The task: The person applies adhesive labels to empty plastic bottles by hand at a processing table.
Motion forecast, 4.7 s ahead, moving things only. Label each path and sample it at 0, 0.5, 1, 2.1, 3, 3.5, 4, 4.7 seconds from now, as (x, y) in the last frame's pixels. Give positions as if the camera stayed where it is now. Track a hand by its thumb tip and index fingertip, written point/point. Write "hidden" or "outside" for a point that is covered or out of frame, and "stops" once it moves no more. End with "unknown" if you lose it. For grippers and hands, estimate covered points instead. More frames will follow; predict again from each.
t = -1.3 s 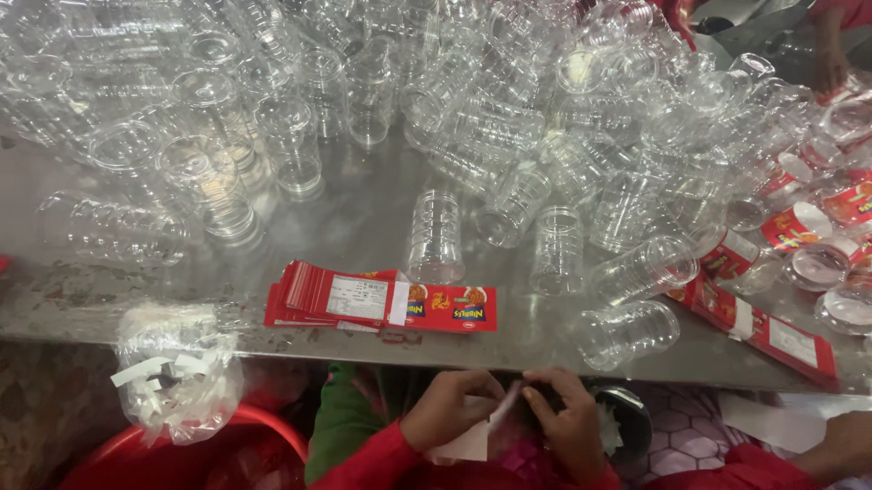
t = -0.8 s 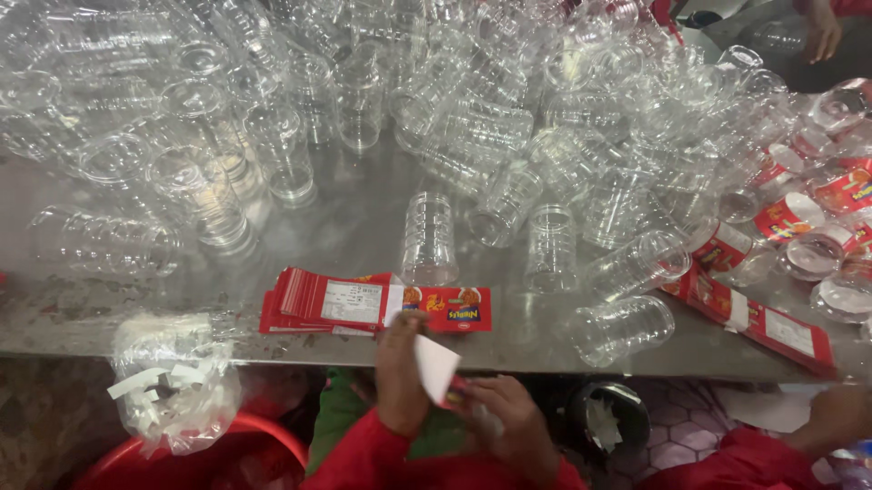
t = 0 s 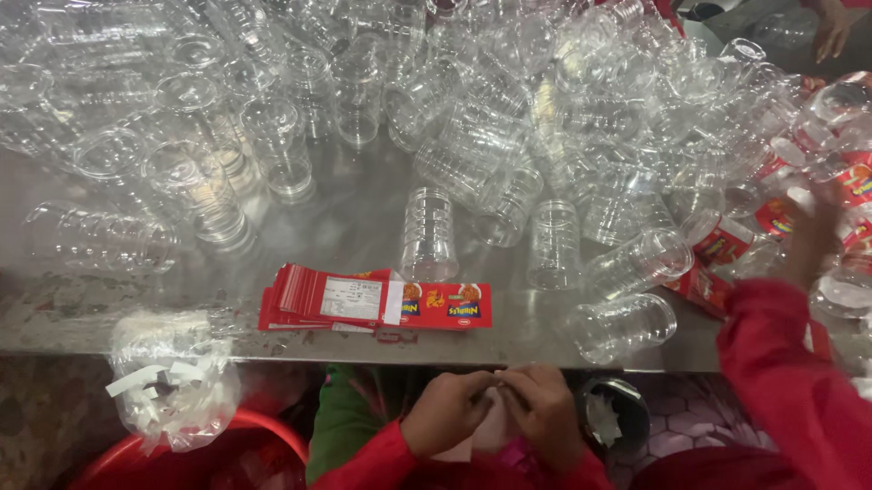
clear plastic bottle: (428, 234) (428, 234) (428, 234) (425, 237) (441, 416) (457, 396) (447, 338) (428, 374)
red noodles label: (488, 425) (481, 427) (461, 392) (636, 393) (456, 411) (453, 374) (448, 361) (435, 373)
left hand: (490, 407)/(495, 385) (483, 396)/(485, 390) (456, 384)/(461, 360) (430, 197)/(404, 188) (421, 383)/(422, 384) (433, 356)/(426, 349) (418, 356)/(412, 334) (419, 377)/(403, 356)
right hand: (504, 388)/(503, 372) (499, 392)/(496, 376) (612, 392)/(608, 379) (644, 387)/(637, 378) (488, 392)/(501, 389) (470, 410)/(471, 370) (493, 399)/(484, 374) (493, 362)/(501, 338)

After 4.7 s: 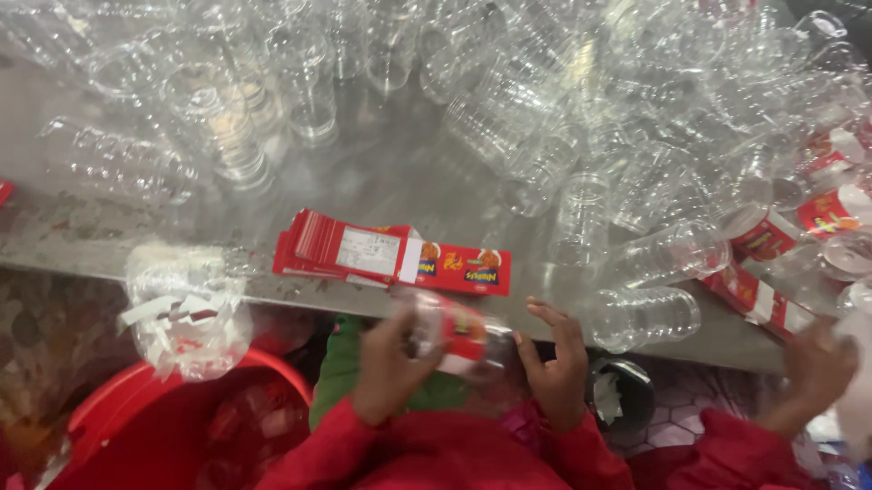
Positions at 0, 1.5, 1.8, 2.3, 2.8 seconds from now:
red noodles label: hidden (480, 232) (540, 365) (499, 395) (515, 355)
left hand: (446, 339)/(431, 317) (477, 249)/(465, 253) (529, 356)/(524, 354) (512, 367)/(523, 354) (503, 346)/(497, 346)
right hand: (522, 334)/(535, 311) (510, 387)/(508, 355) (567, 365)/(564, 347) (523, 365)/(523, 348) (552, 345)/(538, 350)

